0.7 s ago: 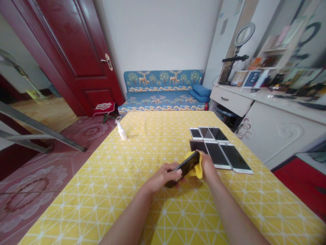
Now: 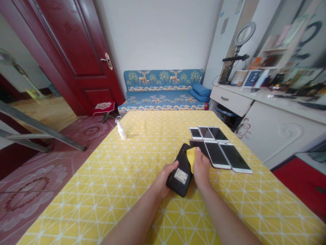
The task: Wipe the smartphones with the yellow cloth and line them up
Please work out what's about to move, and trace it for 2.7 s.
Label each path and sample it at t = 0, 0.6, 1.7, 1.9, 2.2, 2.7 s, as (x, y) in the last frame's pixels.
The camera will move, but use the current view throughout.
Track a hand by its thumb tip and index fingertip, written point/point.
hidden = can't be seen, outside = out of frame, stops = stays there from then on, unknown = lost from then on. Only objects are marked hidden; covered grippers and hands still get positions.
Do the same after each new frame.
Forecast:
black smartphone with white sticker: (181, 170) (162, 152) (153, 149) (157, 148) (156, 147) (158, 146)
yellow cloth: (191, 157) (167, 169) (192, 161) (183, 158) (180, 158) (174, 165)
left hand: (179, 161)/(185, 166) (158, 153)/(165, 150) (147, 149)/(159, 146) (151, 149)/(162, 146) (158, 150)/(161, 148) (159, 152)/(161, 151)
right hand: (197, 148)/(193, 159) (171, 160)/(170, 169) (193, 159)/(190, 157) (188, 160)/(186, 160) (181, 163)/(176, 158) (177, 162)/(177, 166)

